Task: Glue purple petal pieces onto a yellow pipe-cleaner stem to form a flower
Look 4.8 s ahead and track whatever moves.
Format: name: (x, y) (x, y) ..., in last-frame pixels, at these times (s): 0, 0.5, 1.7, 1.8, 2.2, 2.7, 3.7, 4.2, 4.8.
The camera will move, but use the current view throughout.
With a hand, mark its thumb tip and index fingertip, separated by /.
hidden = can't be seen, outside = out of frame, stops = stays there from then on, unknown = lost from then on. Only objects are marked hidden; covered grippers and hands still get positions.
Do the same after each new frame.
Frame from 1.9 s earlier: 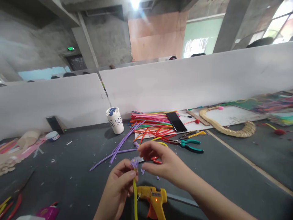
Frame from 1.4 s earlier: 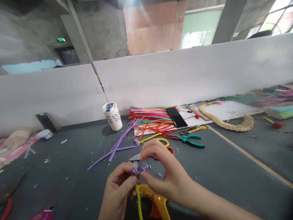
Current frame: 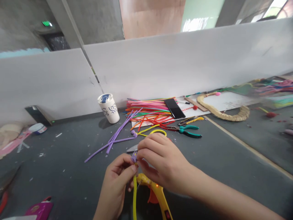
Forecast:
purple pipe-cleaner flower with yellow stem: (135, 178) (135, 178) (130, 179) (125, 176) (120, 180) (113, 186) (131, 179) (136, 177) (137, 177)
yellow hot glue gun: (156, 189) (156, 189) (156, 189) (156, 189) (154, 184) (173, 156) (190, 177) (184, 181) (177, 185)
left hand: (140, 164)/(135, 168) (140, 164)/(135, 168) (133, 160)/(132, 171) (128, 157)/(128, 170) (123, 158)/(123, 161) (114, 162)/(112, 166) (138, 164)/(133, 167) (141, 165)/(139, 167) (142, 166)/(140, 166)
right hand: (137, 160)/(138, 163) (138, 159)/(137, 163) (144, 156)/(147, 162) (147, 170)/(160, 180) (156, 189)/(162, 196) (169, 166)/(168, 163) (175, 183)/(165, 176) unknown

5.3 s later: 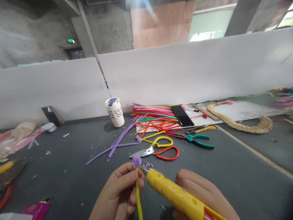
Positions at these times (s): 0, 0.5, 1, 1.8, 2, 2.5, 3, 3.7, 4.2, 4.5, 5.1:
purple pipe-cleaner flower with yellow stem: (137, 182) (137, 182) (134, 181) (116, 178) (118, 179) (119, 178) (122, 177) (128, 177) (130, 180) (132, 181) (134, 184)
yellow hot glue gun: (184, 199) (184, 199) (178, 197) (148, 196) (150, 195) stops
small purple petal piece: hidden hidden hidden hidden hidden hidden hidden (132, 155) (143, 144) (137, 164) (139, 167)
left hand: (141, 171)/(140, 172) (141, 170)/(140, 171) (138, 170)/(137, 173) (124, 160)/(121, 162) (123, 160)/(124, 162) (123, 158)/(124, 159) (126, 158)/(126, 159) (133, 161)/(130, 157) (135, 167)/(133, 164) (137, 169)/(134, 163) (141, 169)/(138, 174)
right hand: (171, 206)/(184, 214) (170, 206)/(184, 214) (169, 191)/(180, 204) (148, 187)/(157, 193) (147, 171)/(149, 175) (143, 166)/(140, 159) (145, 177)/(144, 173) (132, 155)/(137, 156) (138, 149)/(147, 163) (135, 162)/(138, 162) (142, 165)/(144, 172)

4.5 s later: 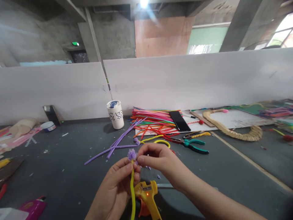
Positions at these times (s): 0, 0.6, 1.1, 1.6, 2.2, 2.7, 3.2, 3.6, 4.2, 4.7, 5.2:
purple pipe-cleaner flower with yellow stem: (132, 177) (134, 180) (133, 182) (132, 182) (132, 182) (133, 182) (134, 183) stops
left hand: (138, 166)/(135, 162) (141, 168)/(137, 171) (140, 167)/(136, 172) (140, 168)/(136, 174) (140, 169)/(136, 174) (139, 169)/(137, 174) (140, 169)/(137, 176) (140, 169)/(137, 178) (141, 170)/(138, 176) stops
right hand: (135, 160)/(138, 161) (142, 164)/(144, 169) (141, 160)/(143, 165) (140, 160)/(144, 166) (142, 159)/(143, 165) (142, 161)/(140, 170) (143, 163)/(142, 172) (143, 160)/(142, 169) (144, 162)/(141, 167) (143, 165)/(141, 171) (142, 165)/(143, 173)

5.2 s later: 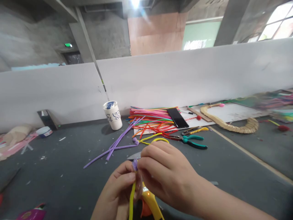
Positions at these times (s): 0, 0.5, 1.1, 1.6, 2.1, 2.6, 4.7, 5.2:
purple pipe-cleaner flower with yellow stem: (134, 185) (134, 185) (133, 183) (134, 182) (117, 183) (109, 184) (140, 183) (140, 182)
yellow hot glue gun: (148, 199) (148, 199) (148, 199) (148, 199) (145, 193) (153, 168) (190, 196) (189, 196)
left hand: (140, 173)/(137, 177) (140, 173)/(136, 176) (139, 171)/(137, 175) (138, 173)/(136, 174) (123, 163)/(123, 175) (110, 168)/(109, 172) (144, 171)/(141, 174) (144, 171)/(141, 175)
right hand: (140, 167)/(141, 174) (139, 167)/(140, 175) (144, 162)/(139, 169) (145, 158)/(141, 156) (148, 203)/(155, 203) (160, 177)/(161, 183) (173, 194)/(174, 204) unknown

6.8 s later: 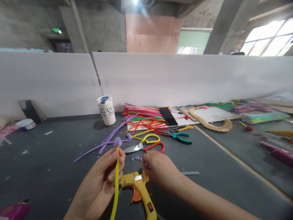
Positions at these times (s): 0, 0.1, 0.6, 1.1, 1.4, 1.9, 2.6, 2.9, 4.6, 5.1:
purple pipe-cleaner flower with yellow stem: (117, 168) (119, 168) (123, 167) (130, 168) (131, 168) (134, 170) stops
small purple petal piece: (141, 159) (141, 159) (140, 155) (139, 149) (137, 156) (138, 155) (137, 154) (137, 154) hidden hidden
left hand: (119, 153)/(122, 155) (119, 153)/(123, 154) (128, 152)/(127, 155) (134, 155)/(133, 161) (136, 155)/(135, 158) (139, 157)/(137, 159) (138, 160)/(136, 158) (138, 162)/(135, 158) unknown
right hand: (143, 165)/(145, 167) (140, 162)/(141, 157) (136, 152)/(136, 155) (140, 150)/(138, 150) (141, 157)/(144, 160) (141, 153)/(140, 158) (140, 151)/(139, 156) (139, 151)/(138, 156) (144, 164)/(140, 166) (141, 165)/(138, 168)

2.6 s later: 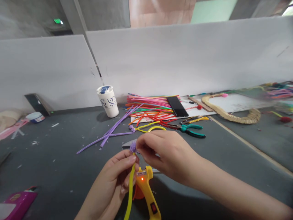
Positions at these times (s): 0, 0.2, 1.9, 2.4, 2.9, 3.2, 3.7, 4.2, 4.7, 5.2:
purple pipe-cleaner flower with yellow stem: (133, 171) (132, 171) (129, 176) (129, 176) (129, 177) (129, 177) (131, 170) (130, 173) (126, 174) (125, 171)
right hand: (140, 147)/(140, 153) (140, 147)/(138, 152) (141, 169)/(137, 170) (137, 169)/(135, 170) (136, 161)/(135, 166) (138, 159)/(136, 167) (139, 149)/(138, 156) (137, 151)/(138, 160) (138, 151)/(132, 158) (138, 144)/(132, 143)

